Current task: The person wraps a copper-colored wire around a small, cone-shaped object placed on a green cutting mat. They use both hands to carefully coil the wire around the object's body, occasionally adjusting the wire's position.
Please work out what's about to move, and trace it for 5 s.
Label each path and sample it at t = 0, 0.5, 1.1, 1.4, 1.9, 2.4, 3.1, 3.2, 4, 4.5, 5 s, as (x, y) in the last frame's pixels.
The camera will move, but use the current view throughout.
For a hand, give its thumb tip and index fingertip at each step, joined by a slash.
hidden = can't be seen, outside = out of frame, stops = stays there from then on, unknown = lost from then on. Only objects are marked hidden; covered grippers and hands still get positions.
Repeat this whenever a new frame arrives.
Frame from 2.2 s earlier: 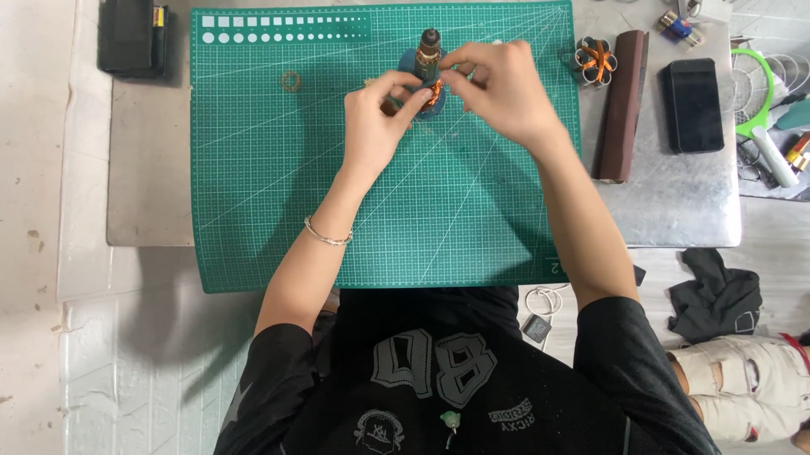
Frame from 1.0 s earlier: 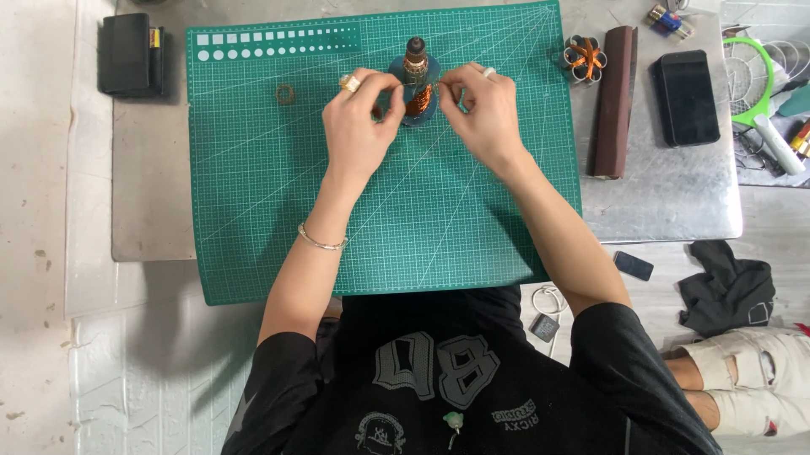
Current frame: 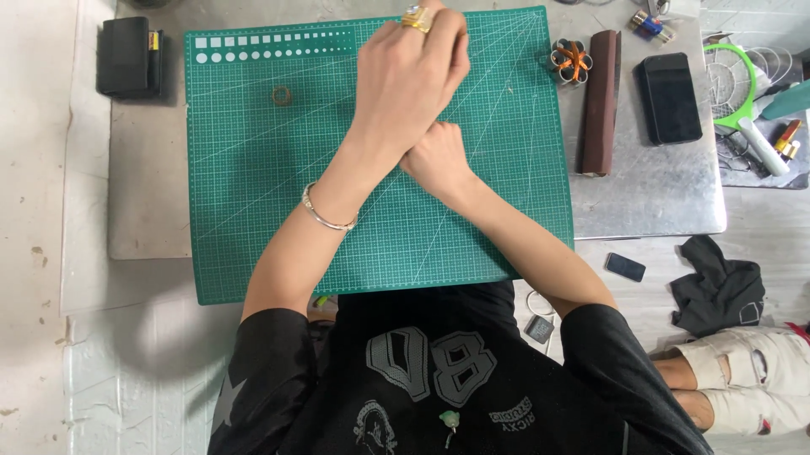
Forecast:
left hand: (453, 28)/(449, 39) (510, 47)/(518, 49) (545, 89)/(555, 122) (567, 108)/(570, 138) (538, 125)/(564, 94) (396, 92)/(391, 80) (400, 95)/(404, 92) (401, 91)/(403, 91) (372, 93)/(371, 98) (317, 88)/(318, 94) (321, 104)/(320, 111)
right hand: (419, 147)/(424, 153) (379, 117)/(376, 138) (360, 114)/(345, 130) (346, 122)/(331, 138) (366, 142)/(366, 128) (419, 98)/(413, 82) (408, 91)/(410, 90) (409, 91)/(411, 91) (430, 91)/(430, 102) (471, 96)/(469, 104) (464, 134)/(463, 138)

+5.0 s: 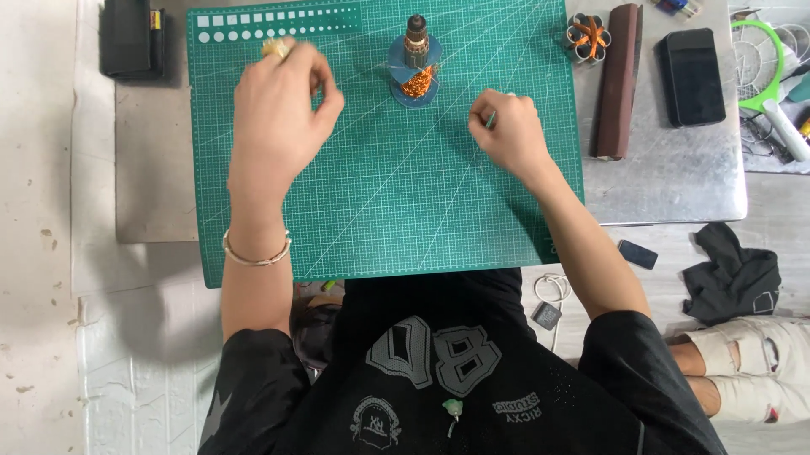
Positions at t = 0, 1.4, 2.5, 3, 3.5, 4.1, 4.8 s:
left hand: (326, 84)/(324, 91) (379, 85)/(380, 90) (180, 177)/(177, 177) (93, 248)/(89, 250) (61, 274)/(68, 273) (367, 59)/(364, 48) (410, 57)/(407, 58)
right hand: (474, 116)/(473, 120) (449, 76)/(450, 83) (656, 126)/(659, 128) (789, 169)/(798, 175) outside (453, 48)/(451, 49) (420, 60)/(425, 29)

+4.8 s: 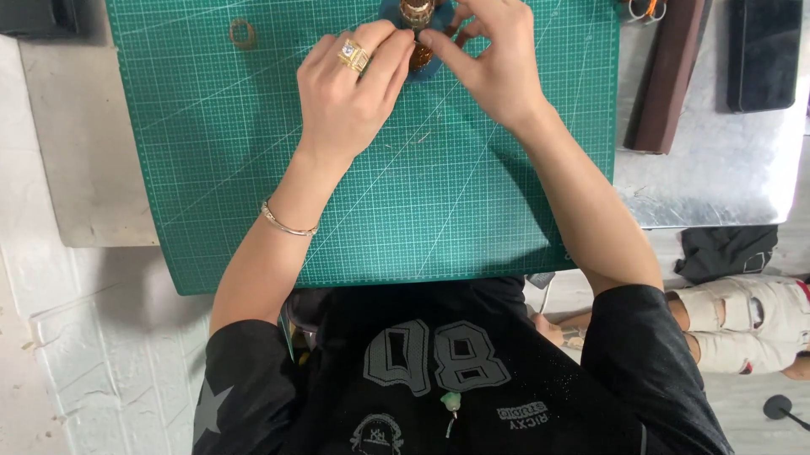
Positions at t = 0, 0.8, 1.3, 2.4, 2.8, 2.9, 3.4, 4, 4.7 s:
thin copper-colored wire: (418, 38) (417, 33) (410, 51) (417, 64) (406, 66) (405, 64) (404, 36) (407, 42) (411, 44)
left hand: (409, 35)/(404, 36) (409, 32)/(404, 36) (391, 53)/(395, 55) (384, 81)/(396, 93) (358, 57)/(370, 71) (353, 55)/(367, 66) (394, 41)/(388, 27) (397, 34)/(391, 50) (384, 40)/(380, 41)
right hand: (423, 30)/outside (421, 31)/outside (421, 62)/(419, 49) (434, 64)/(428, 69) (430, 73)/(432, 85) (430, 75)/(431, 88) (411, 50)/(414, 40) (413, 48)/(415, 54) (434, 54)/(435, 47)

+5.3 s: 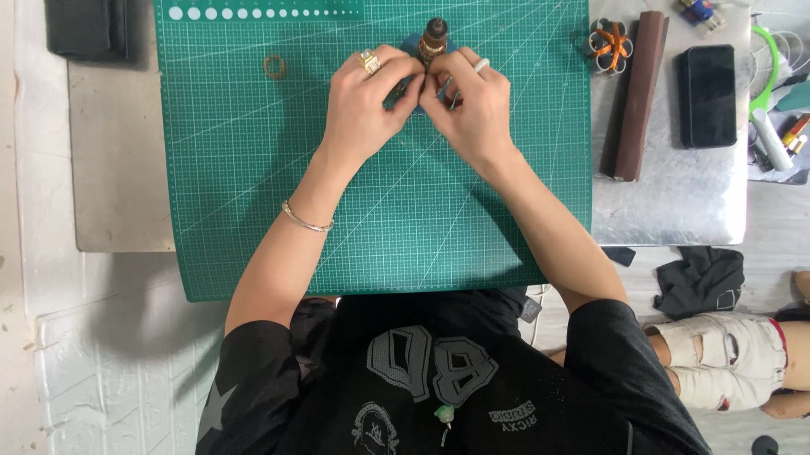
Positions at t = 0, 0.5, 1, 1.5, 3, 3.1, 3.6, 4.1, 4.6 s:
thin copper-colored wire: (425, 73) (425, 75) (429, 84) (430, 76) hidden hidden (438, 89) (430, 79) (424, 70)
left hand: (420, 69)/(420, 72) (411, 72)/(409, 81) (394, 78)/(395, 84) (408, 80)/(408, 91) (475, 68)/(464, 84) (482, 72)/(475, 87) (579, 121)/(581, 166) (453, 104)/(460, 82) (423, 84)/(420, 77)
right hand: (426, 76)/(432, 80) (438, 80)/(442, 85) (464, 83)/(466, 87) (454, 75)/(454, 75) (433, 86)/(434, 99) (423, 90)/(425, 97) (391, 109)/(392, 111) (436, 102)/(430, 95) (438, 74)/(430, 71)

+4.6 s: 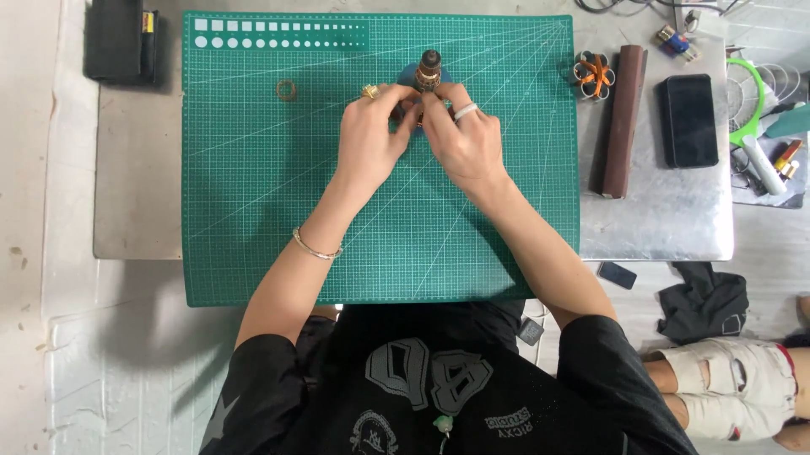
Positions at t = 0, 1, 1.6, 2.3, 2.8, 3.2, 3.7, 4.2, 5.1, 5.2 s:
left hand: (421, 106)/(419, 100) (415, 103)/(412, 108) (398, 104)/(396, 109) (366, 99)/(363, 106) (333, 99)/(331, 108) (403, 106)/(390, 88) (418, 93)/(420, 97) (420, 97)/(421, 96) (415, 98)/(415, 100) (416, 99)/(415, 102)
right hand: (434, 98)/(428, 96) (434, 107)/(434, 110) (443, 102)/(442, 106) (532, 82)/(530, 87) (569, 78)/(567, 82) (545, 74)/(526, 56) (452, 114)/(465, 73) (419, 121)/(424, 76) (447, 92)/(448, 91) (431, 98)/(437, 90)

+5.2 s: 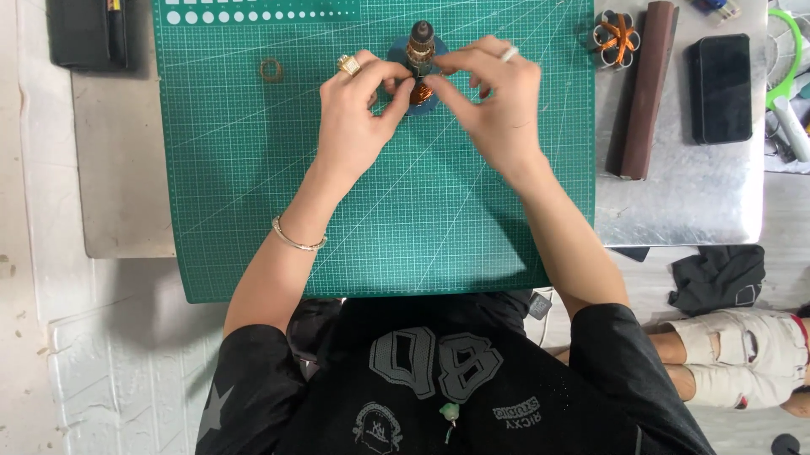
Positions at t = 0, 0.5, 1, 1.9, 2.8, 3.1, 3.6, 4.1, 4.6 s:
thin copper-colored wire: (423, 76) (421, 77) (421, 77) (418, 82) (420, 83) (423, 84) (420, 87) stops
left hand: (410, 78)/(409, 81) (412, 77)/(411, 79) (411, 75)/(411, 81) (336, 97)/(333, 101) (193, 160)/(193, 162) (132, 191)/(132, 190) (82, 235)/(83, 231) (31, 253)/(38, 255) (188, 116)/(201, 132)
right hand: (428, 77)/(434, 68) (430, 80)/(427, 82) (430, 80)/(427, 84) (499, 73)/(500, 77) (666, 138)/(671, 134) (728, 155)/(731, 152) (794, 177)/(795, 171) (807, 196)/(798, 195) (679, 100)/(663, 98)

